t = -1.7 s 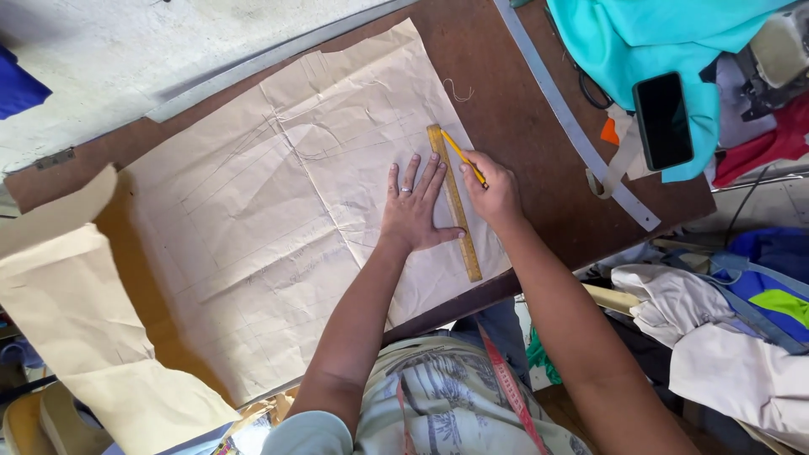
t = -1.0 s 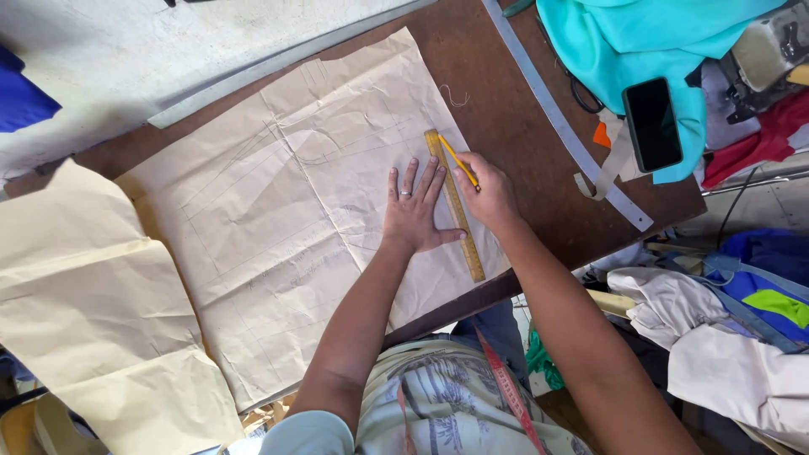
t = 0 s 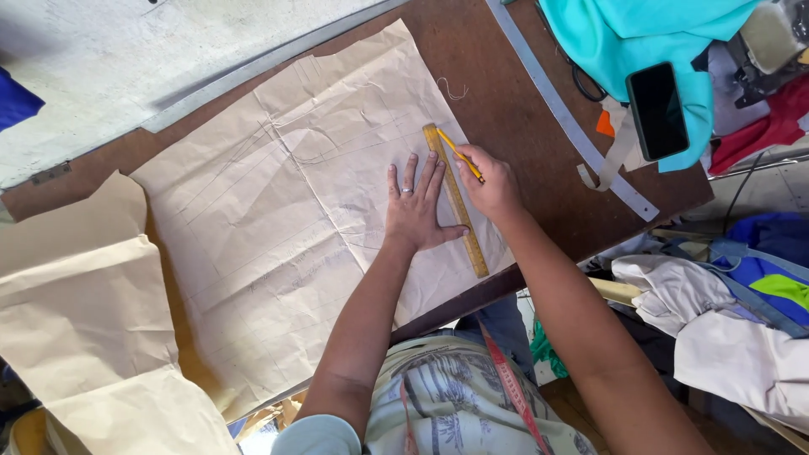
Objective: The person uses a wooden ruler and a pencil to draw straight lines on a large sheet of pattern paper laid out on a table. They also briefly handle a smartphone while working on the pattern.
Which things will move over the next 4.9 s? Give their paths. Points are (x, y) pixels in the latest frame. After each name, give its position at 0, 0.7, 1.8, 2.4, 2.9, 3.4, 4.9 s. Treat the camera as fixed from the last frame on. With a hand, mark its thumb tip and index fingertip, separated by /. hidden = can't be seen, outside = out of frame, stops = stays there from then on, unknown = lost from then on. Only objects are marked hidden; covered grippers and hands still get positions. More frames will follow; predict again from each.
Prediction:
wooden ruler: (456, 201) (454, 202) (271, 279) (361, 221) (374, 185) (362, 214) (356, 189)
yellow pencil: (460, 154) (499, 264) (433, 247) (476, 251) (485, 236) (456, 202) (401, 213)
large sheet of brown pattern paper: (281, 227) (281, 227) (225, 270) (259, 244) stops
left hand: (469, 232)/(442, 163) (465, 232)/(441, 164) (273, 286)/(269, 273) (355, 232)/(359, 212) (356, 197)/(357, 193) (361, 232)/(346, 204) (339, 197)/(341, 186)
right hand: (461, 163)/(456, 149) (495, 274)/(494, 265) (420, 272)/(420, 246) (460, 271)/(461, 248) (462, 251)/(467, 229) (445, 219)/(436, 211) (386, 204)/(382, 198)

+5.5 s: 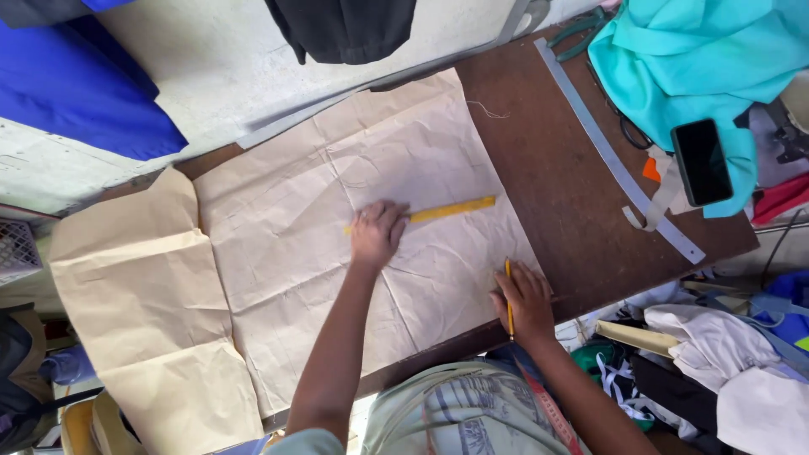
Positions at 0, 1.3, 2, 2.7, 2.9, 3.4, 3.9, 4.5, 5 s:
wooden ruler: (421, 215) (441, 277) (441, 278) (442, 266) (483, 283) (513, 315) (510, 314) (514, 318) (514, 321)
yellow pencil: (509, 300) (495, 320) (485, 312) (503, 329) (515, 345) (544, 365) (566, 354) (525, 262) (517, 259)
left hand: (407, 220)/(404, 209) (428, 282)/(428, 273) (428, 282)/(427, 273) (448, 289)/(442, 281) (493, 309)/(483, 307) (501, 287)/(490, 297) stops
right hand: (491, 292)/(497, 273) (477, 299)/(478, 291) (466, 295)/(464, 289) (480, 314)/(477, 302) (490, 333)/(502, 314) (523, 355)/(532, 334) (549, 325)/(554, 313) (501, 253)/(498, 248) (494, 253)/(492, 250)

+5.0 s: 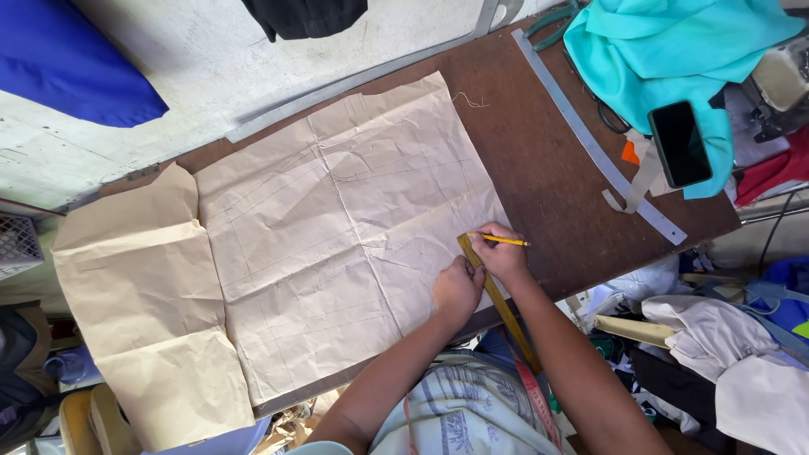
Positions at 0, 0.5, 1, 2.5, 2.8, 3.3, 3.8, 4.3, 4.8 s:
wooden ruler: (498, 301) (460, 281) (418, 278) (417, 275) (420, 273) (420, 274) (407, 290) (421, 310) (422, 310)
yellow pencil: (499, 239) (509, 277) (500, 259) (460, 270) (458, 287) (455, 285) (497, 290) (463, 306) (462, 304)
left hand: (480, 269)/(470, 277) (431, 253)/(430, 252) (449, 264)/(458, 245) (396, 290)/(393, 279) (398, 290)/(393, 279) (396, 291)/(393, 282) (415, 321)/(406, 302) (439, 334)/(409, 305) (442, 337)/(413, 306)
right hand: (476, 234)/(474, 232) (493, 272)/(489, 254) (487, 255)/(482, 235) (432, 279)/(428, 275) (434, 287)/(428, 283) (432, 286)/(424, 284) (468, 280)/(459, 276) (443, 298)/(437, 291) (445, 300)/(441, 297)

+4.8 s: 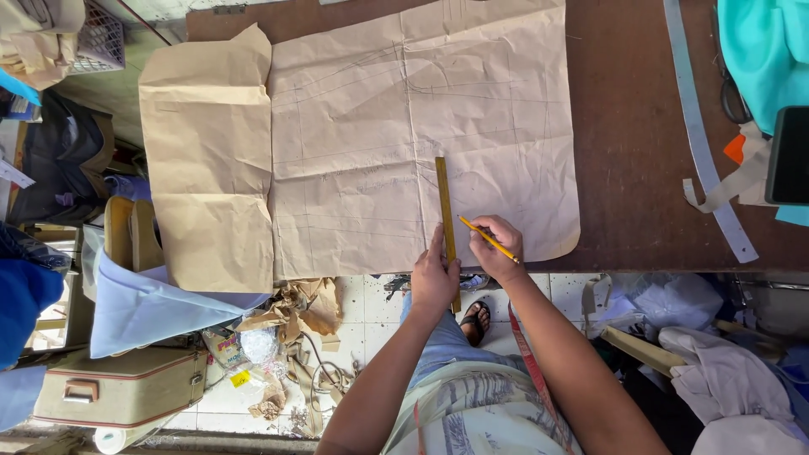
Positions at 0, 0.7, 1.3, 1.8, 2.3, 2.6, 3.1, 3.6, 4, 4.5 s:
wooden ruler: (447, 234) (447, 234) (453, 196) (477, 190) (474, 189) (475, 190) (475, 189) (474, 189) (472, 189) (465, 170)
yellow pencil: (489, 239) (482, 235) (542, 249) (537, 209) (539, 197) (537, 195) (534, 191) (477, 214) (507, 229) (642, 168)
left hand: (457, 265)/(440, 227) (457, 265)/(441, 229) (442, 228)/(453, 203) (455, 209)/(489, 186) (453, 209)/(486, 185) (454, 209)/(487, 185) (452, 208)/(487, 184) (450, 220)/(486, 184) (438, 224)/(485, 187) (463, 214)/(470, 161)
right hand: (474, 230)/(472, 224) (468, 227)/(465, 224) (521, 246)/(532, 227) (528, 201)/(540, 189) (531, 197)/(543, 183) (529, 195)/(541, 182) (527, 193)/(538, 180) (469, 217)/(480, 202) (497, 238)/(510, 214) (675, 187)/(703, 189)

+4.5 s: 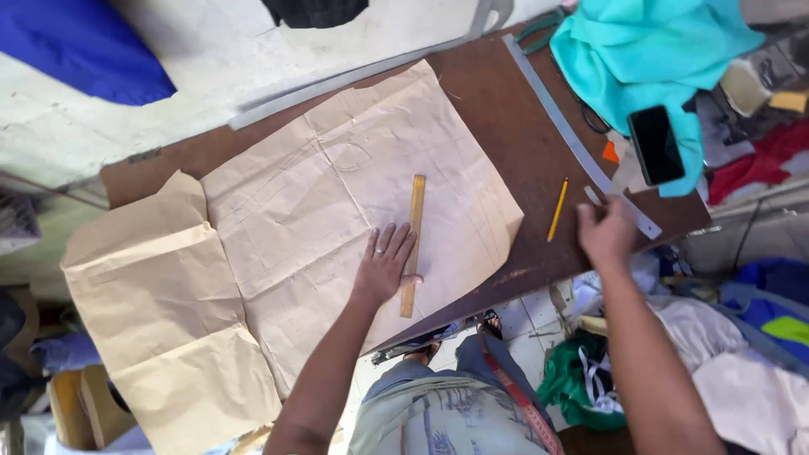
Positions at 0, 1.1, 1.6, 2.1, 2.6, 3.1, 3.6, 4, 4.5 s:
wooden ruler: (412, 245) (427, 236) stops
black smartphone: (656, 144) (772, 215) (779, 219) (789, 224) outside outside outside outside (739, 188)
left hand: (425, 285)/(413, 235) (469, 255)/(423, 224) (452, 257)/(424, 223) (457, 253)/(449, 229) (480, 268)/(452, 225) stops
right hand: (583, 205)/(603, 200) (775, 191)/(773, 195) unknown

